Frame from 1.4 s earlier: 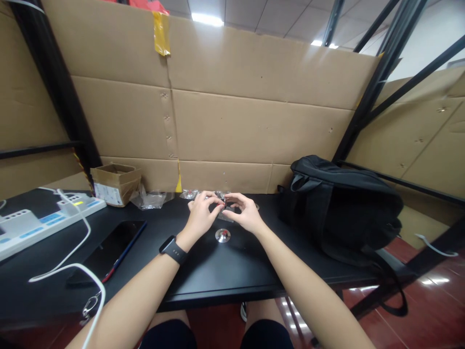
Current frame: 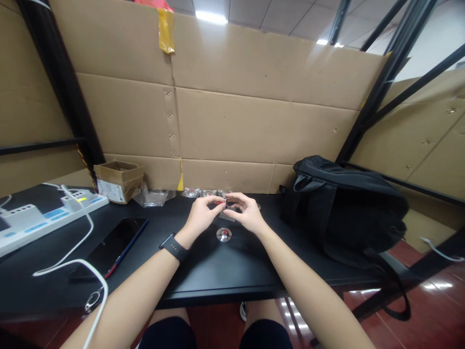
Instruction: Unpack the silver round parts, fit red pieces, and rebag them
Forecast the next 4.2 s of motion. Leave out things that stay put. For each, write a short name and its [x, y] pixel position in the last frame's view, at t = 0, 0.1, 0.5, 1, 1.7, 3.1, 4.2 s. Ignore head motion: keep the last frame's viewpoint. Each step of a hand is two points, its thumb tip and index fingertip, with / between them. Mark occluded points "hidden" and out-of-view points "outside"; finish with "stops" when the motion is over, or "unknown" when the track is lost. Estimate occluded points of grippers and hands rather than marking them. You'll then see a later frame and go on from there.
right hand: [226, 213]/[226, 197] [226, 213]/[226, 197] [226, 214]/[226, 197] [225, 213]/[227, 197] [228, 215]/[230, 195] [224, 215]/[227, 204] [228, 207]/[227, 207]

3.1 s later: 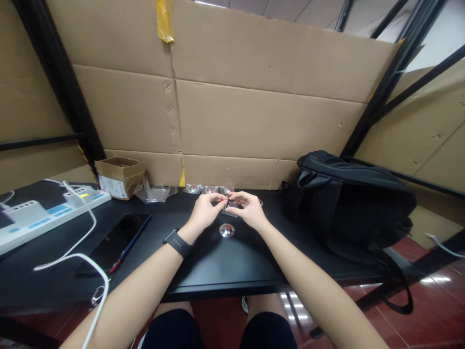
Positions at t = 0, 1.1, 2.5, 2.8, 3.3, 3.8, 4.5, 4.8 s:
silver round disc: [227, 230] [227, 230] [217, 205] [225, 201] [226, 198] [227, 200] [252, 209] [249, 212]
silver round disc: [229, 201] [227, 201] [226, 211] [231, 202] [229, 198] [229, 200] [252, 207] [250, 211]
left hand: [227, 202]/[228, 201] [229, 201]/[229, 204] [217, 201]/[218, 204] [221, 197]/[222, 197] [225, 196]/[222, 195] [227, 197]/[225, 197] [243, 225]/[247, 220] [242, 227]/[246, 220]
right hand: [227, 211]/[230, 200] [231, 203]/[230, 203] [233, 214]/[232, 217] [236, 201]/[234, 204] [233, 197]/[232, 200] [228, 208]/[228, 193] [250, 215]/[251, 208] [248, 219]/[249, 212]

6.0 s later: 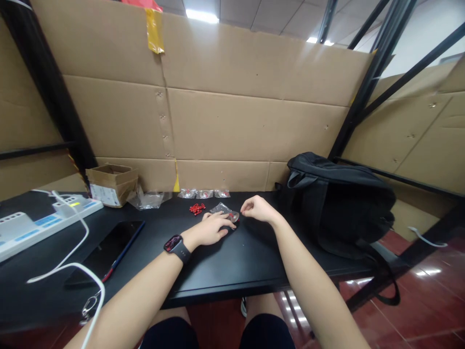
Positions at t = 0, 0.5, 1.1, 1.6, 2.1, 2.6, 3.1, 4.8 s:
silver round disc: [234, 217] [236, 218] [233, 218] [229, 218] [229, 214] [230, 217] [228, 216] [232, 204]
silver round disc: [235, 216] [237, 217] [234, 218] [229, 217] [230, 213] [230, 216] [229, 215] [234, 203]
left hand: [226, 231]/[236, 228] [225, 231]/[236, 222] [228, 231]/[235, 229] [228, 232]/[234, 225] [226, 232]/[232, 226] [228, 233]/[233, 228] [220, 220]/[226, 210] [220, 211]/[221, 212]
right hand: [242, 218]/[240, 216] [242, 219]/[237, 217] [236, 215]/[233, 214] [236, 220]/[235, 219] [228, 217]/[232, 210] [229, 214]/[231, 207] [240, 223]/[235, 212] [231, 212]/[230, 203]

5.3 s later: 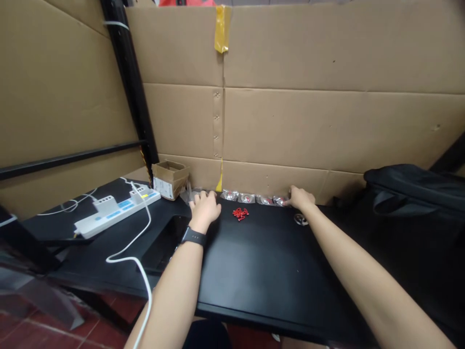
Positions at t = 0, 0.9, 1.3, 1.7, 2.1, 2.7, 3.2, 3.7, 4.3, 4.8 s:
silver round disc: [301, 219] [301, 218] [301, 217] [301, 216] [282, 220] [280, 219] [281, 216] [275, 219] stops
small red piece: hidden hidden hidden [254, 208] [261, 215] [263, 211] [263, 214] [268, 220] stops
left hand: [216, 205]/[214, 197] [212, 194]/[212, 187] [249, 212]/[251, 215] [255, 208]/[256, 211] [266, 216]/[262, 215] [266, 210]/[265, 207] [268, 214]/[265, 210] [275, 221]/[274, 220] stops
right hand: [285, 202]/[289, 194] [300, 235]/[296, 225] [303, 224]/[297, 214] [302, 221]/[298, 211] [286, 228]/[282, 213] [284, 227]/[281, 213] [284, 225]/[282, 209] [278, 229]/[276, 209] [277, 229]/[279, 217] [280, 227]/[281, 216]

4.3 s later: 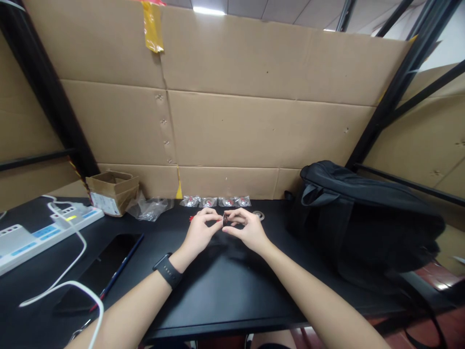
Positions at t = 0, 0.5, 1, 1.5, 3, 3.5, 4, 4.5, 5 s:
silver round disc: [225, 220] [225, 220] [226, 220] [226, 219] [239, 236] [235, 233] stops
silver round disc: [258, 215] [258, 215] [258, 215] [258, 215] [258, 215] [258, 216] [257, 214] [226, 218] [226, 220]
small red piece: [222, 221] [223, 221] [223, 221] [223, 220] [238, 228] stops
small red piece: hidden hidden hidden hidden [202, 223] [204, 223] [220, 220] stops
left hand: [223, 221]/[224, 222] [224, 222]/[224, 222] [225, 221]/[225, 218] [222, 220]/[224, 221] [200, 225]/[203, 224] [203, 221]/[203, 225] [219, 220]/[217, 221] [225, 220]/[226, 219] [225, 220]/[225, 220]
right hand: [225, 231]/[228, 219] [226, 229]/[231, 218] [226, 230]/[231, 218] [226, 230]/[231, 218] [239, 227]/[236, 227] [256, 222]/[253, 210] [259, 219]/[255, 207] [227, 230]/[227, 210] [226, 231]/[227, 212]

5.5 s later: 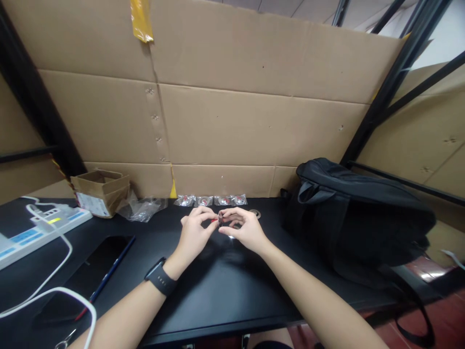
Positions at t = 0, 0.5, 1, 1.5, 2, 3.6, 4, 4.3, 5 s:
silver round disc: [232, 235] [232, 235] [232, 235] [232, 235] [232, 235] [238, 231] [225, 217] [223, 219] [241, 212]
silver round disc: [221, 219] [221, 220] [223, 220] [229, 231] [242, 233] hidden [228, 216] [226, 219] [243, 211]
small red piece: [218, 220] [218, 220] [220, 223] [232, 225] [244, 227] hidden hidden [233, 217] [247, 212]
small clear plastic bag: hidden hidden hidden hidden [153, 204] hidden hidden hidden [216, 211]
left hand: [218, 220]/[219, 221] [219, 219]/[221, 220] [209, 210]/[214, 208] [188, 215]/[189, 208] [152, 205]/[152, 207] [231, 228]/[232, 230] [222, 217]/[223, 219] [221, 218]/[222, 220] [220, 232]/[224, 218]
right hand: [221, 232]/[224, 218] [225, 223]/[224, 220] [229, 221]/[229, 223] [236, 220]/[237, 224] [247, 222]/[247, 226] unknown

